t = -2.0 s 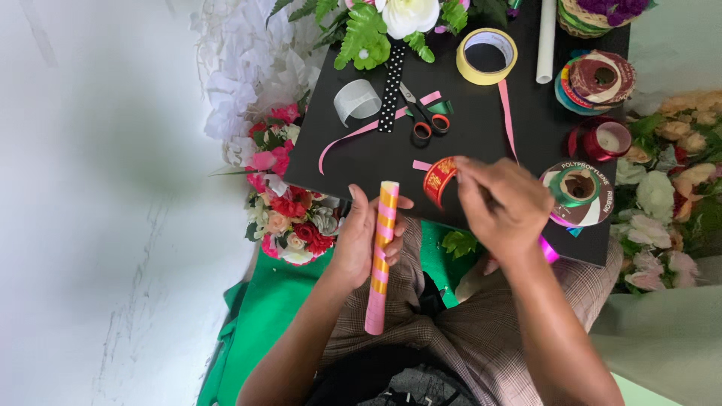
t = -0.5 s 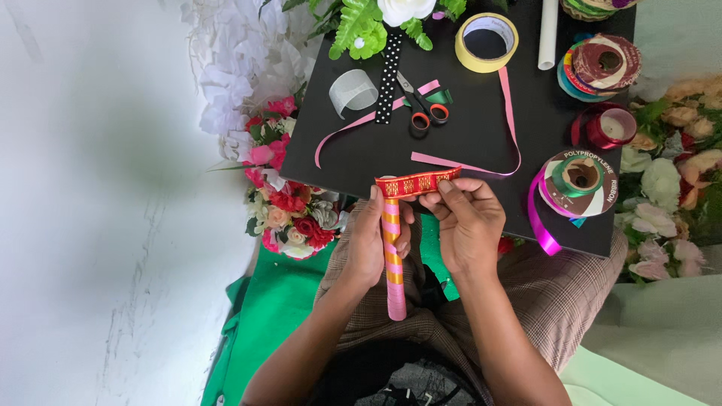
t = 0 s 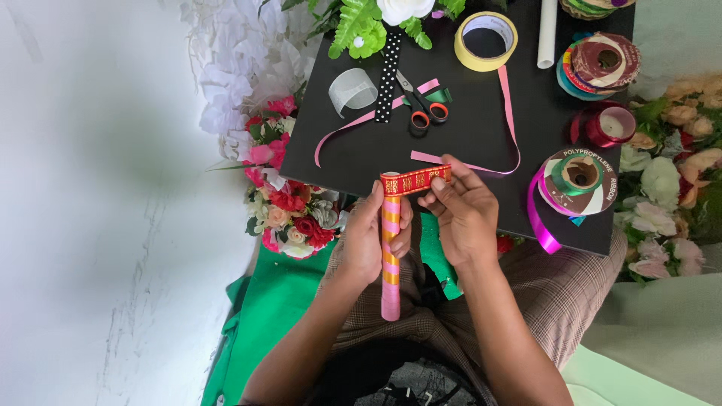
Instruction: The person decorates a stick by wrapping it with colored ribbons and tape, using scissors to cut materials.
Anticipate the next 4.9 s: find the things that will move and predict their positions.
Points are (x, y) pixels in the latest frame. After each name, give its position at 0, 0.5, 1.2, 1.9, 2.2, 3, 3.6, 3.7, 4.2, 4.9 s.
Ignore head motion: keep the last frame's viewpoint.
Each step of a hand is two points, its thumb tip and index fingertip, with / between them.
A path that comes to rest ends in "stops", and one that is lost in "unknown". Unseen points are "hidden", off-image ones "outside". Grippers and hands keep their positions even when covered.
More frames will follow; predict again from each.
pink and orange striped stick: (390, 248) (390, 248) (384, 245) (368, 222) (400, 188) (375, 168) (382, 138) (382, 138) (385, 128) (391, 117)
red ribbon with gold print: (414, 180) (407, 181) (401, 173) (412, 179) (416, 194) (459, 163) stops
yellow tape roll: (486, 41) (486, 41) (486, 41) (486, 41) (486, 41) (486, 41) (491, 37) (494, 43) (486, 107) (473, 123)
left hand: (373, 183)/(408, 215) (383, 179)/(408, 221) (383, 168)/(399, 213) (366, 161)/(389, 192) (401, 189)/(410, 201) (387, 113)/(381, 110) (401, 114)/(386, 68) (400, 108)/(384, 66) (399, 100)/(388, 65) (433, 104)/(440, 86)
right hand: (435, 179)/(442, 160) (417, 179)/(420, 161) (405, 170)/(409, 149) (432, 188)/(439, 162) (419, 210)/(423, 186) (467, 85)/(474, 68) (490, 61)/(491, 52) (480, 77)/(491, 74) (480, 144)/(480, 137) (468, 150)/(478, 140)

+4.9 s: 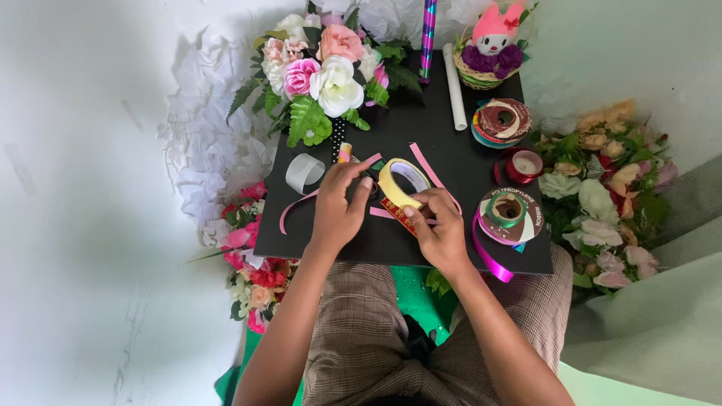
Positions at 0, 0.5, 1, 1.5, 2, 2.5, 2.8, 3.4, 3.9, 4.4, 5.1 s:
pink and orange striped stick: (337, 192) (316, 196) (295, 182) (332, 185) (342, 215) (339, 199) stops
yellow tape roll: (404, 185) (407, 189) (402, 188) (402, 187) (405, 186) (407, 188) (404, 189) (399, 190) (387, 172) (368, 159) (367, 161)
left hand: (368, 177)/(371, 162) (383, 190)/(385, 183) (300, 185)/(300, 170) (339, 177)/(331, 161) (349, 203)/(338, 185) (351, 181)/(340, 168) (380, 188)/(379, 177) (373, 190)/(371, 189) (358, 184)/(358, 181) (339, 173)/(338, 174) (333, 170)/(333, 173)
right hand: (407, 206)/(413, 198) (406, 208)/(406, 196) (403, 206)/(404, 195) (405, 206)/(405, 196) (407, 204)/(407, 195) (405, 207)/(406, 195) (401, 210)/(401, 199) (402, 203)/(398, 200) (392, 177)/(395, 174) (370, 170)/(365, 153) (389, 167)/(395, 152)

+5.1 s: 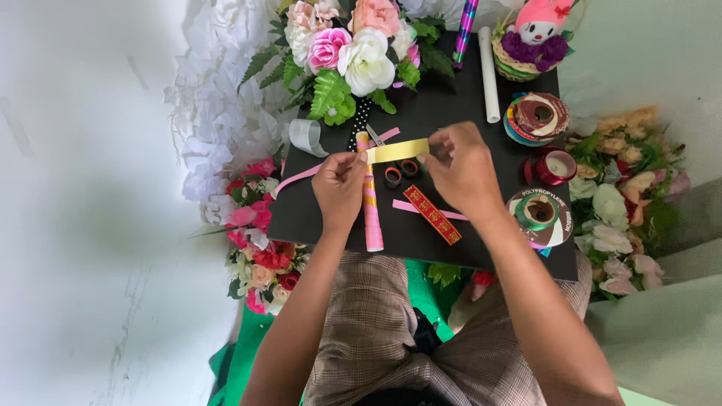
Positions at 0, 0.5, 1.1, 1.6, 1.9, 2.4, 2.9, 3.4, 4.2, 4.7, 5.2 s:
yellow tape roll: (403, 149) (389, 128) (434, 98) (440, 105) (444, 105) (444, 106) (444, 106) (440, 96) (422, 88) (420, 86) (435, 119)
black and orange scissors: (389, 161) (394, 166) (440, 161) (443, 151) (431, 144) (427, 134) (426, 134) (426, 136) (461, 105) (444, 59) (452, 80)
left hand: (364, 155)/(362, 158) (353, 139)/(352, 143) (402, 93)/(399, 98) (410, 98)/(408, 104) (410, 98)/(408, 105) (409, 97)/(408, 103) (409, 98)/(408, 105) (410, 99)/(409, 104) (396, 87)/(394, 92) (379, 85)/(386, 91) (394, 90)/(403, 113)
right hand: (426, 157)/(434, 142) (395, 171)/(403, 158) (450, 188)/(456, 177) (445, 180)/(438, 184) (438, 168)/(436, 185) (429, 158)/(429, 173) (427, 160)/(424, 171) (425, 163)/(421, 169) (436, 145)/(443, 143) (443, 92)/(454, 79) (456, 110)/(465, 96)

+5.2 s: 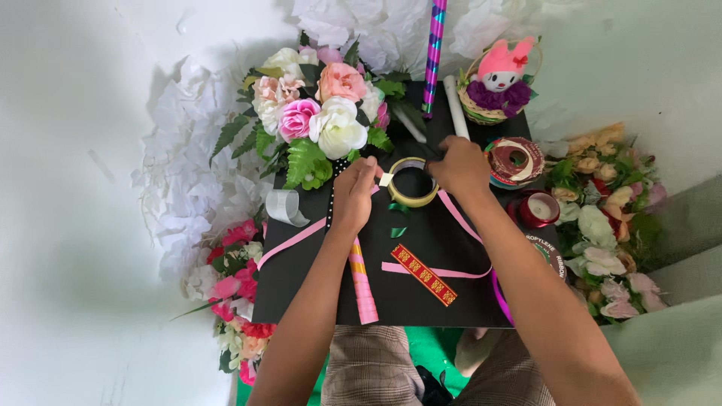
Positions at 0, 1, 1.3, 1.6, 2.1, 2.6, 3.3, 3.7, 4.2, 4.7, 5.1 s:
black and orange scissors: (424, 141) (407, 151) (398, 201) (397, 204) (395, 204) (397, 203) (411, 195) (416, 203) (417, 211) (427, 216) (453, 178)
small piece of yellow tape: hidden (372, 154) (366, 153) (372, 154) (372, 155) (372, 155) (356, 141) (360, 136) (375, 141) (374, 142) (389, 147)
left hand: (368, 159)/(381, 178) (364, 153)/(370, 158) (361, 154)/(363, 153) (366, 156)/(368, 153) (368, 158)/(368, 154) (368, 158)/(369, 155) (357, 153)/(353, 144) (375, 162)/(355, 138) (385, 172)/(370, 142) (386, 170)/(371, 142) (395, 171)/(387, 148)
right hand: (433, 166)/(440, 150) (395, 179)/(400, 168) (390, 227)/(391, 216) (391, 233)/(392, 222) (390, 234)/(390, 221) (391, 235)/(391, 225) (412, 229)/(419, 207) (433, 235)/(437, 202) (437, 239)/(438, 210) (448, 246)/(447, 213) (445, 214)/(458, 196)

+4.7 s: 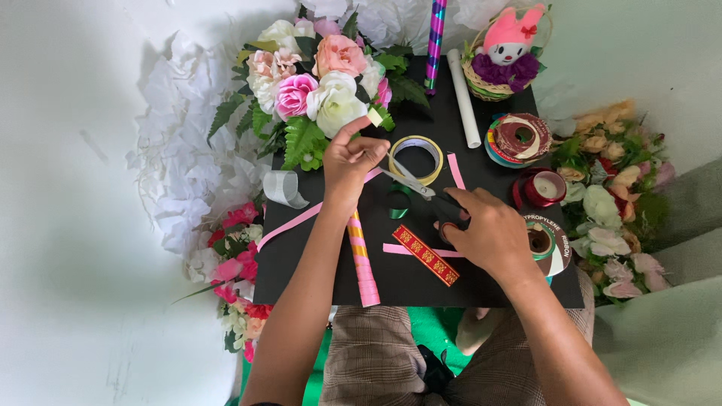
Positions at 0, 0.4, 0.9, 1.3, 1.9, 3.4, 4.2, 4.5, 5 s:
black and orange scissors: (430, 195) (457, 155) (443, 167) (424, 189) (413, 198) (464, 127) (424, 166) (424, 169) (424, 174)
small piece of yellow tape: (375, 117) (390, 123) (325, 153) (230, 251) (226, 259) (425, 152) (397, 204) (397, 207) (397, 210)
left hand: (388, 147)/(372, 118) (396, 147)/(388, 124) (345, 182)/(322, 153) (255, 261)/(229, 252) (255, 270)/(228, 260) (398, 158)/(416, 152) (255, 280)/(248, 269) (251, 280)/(243, 271) (250, 274)/(249, 270)
right hand: (451, 225)/(450, 192) (448, 193)/(462, 173) (434, 206)/(447, 188) (418, 222)/(425, 201) (406, 233)/(412, 213) (425, 160)/(440, 142) (402, 208)/(409, 187) (404, 214)/(409, 191) (403, 216)/(408, 194)

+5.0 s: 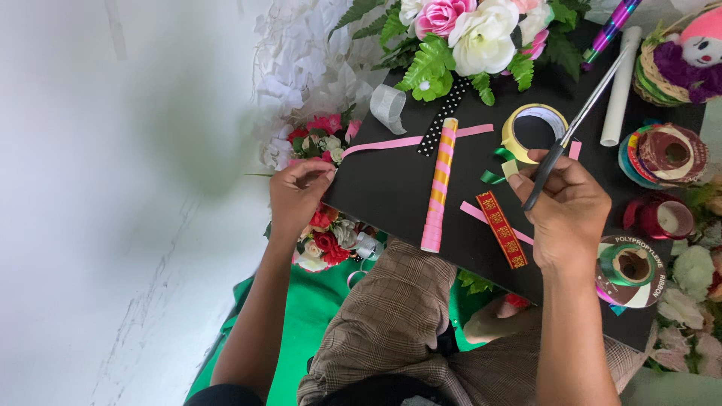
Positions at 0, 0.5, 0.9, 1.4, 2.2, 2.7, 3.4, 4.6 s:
black and orange scissors: (563, 142) (558, 145) (560, 147) (562, 143) (556, 154) (534, 155) (598, 164) (502, 230)
small piece of yellow tape: (510, 169) (507, 170) (508, 173) (505, 174) (511, 175) (498, 191) (500, 179) (521, 164)
left hand: (332, 173)/(332, 169) (324, 175)/(339, 164) (332, 170)/(334, 168) (335, 175)/(338, 157) (328, 178)/(326, 152) (470, 190)/(468, 176) (493, 183)/(493, 182) (512, 169)/(516, 167)
right hand: (513, 177)/(530, 157) (510, 180)/(528, 159) (509, 177)/(530, 159) (508, 182)/(531, 162) (509, 186)/(527, 165) (499, 200)/(511, 173) (549, 195)/(563, 176) (476, 271)/(484, 244)

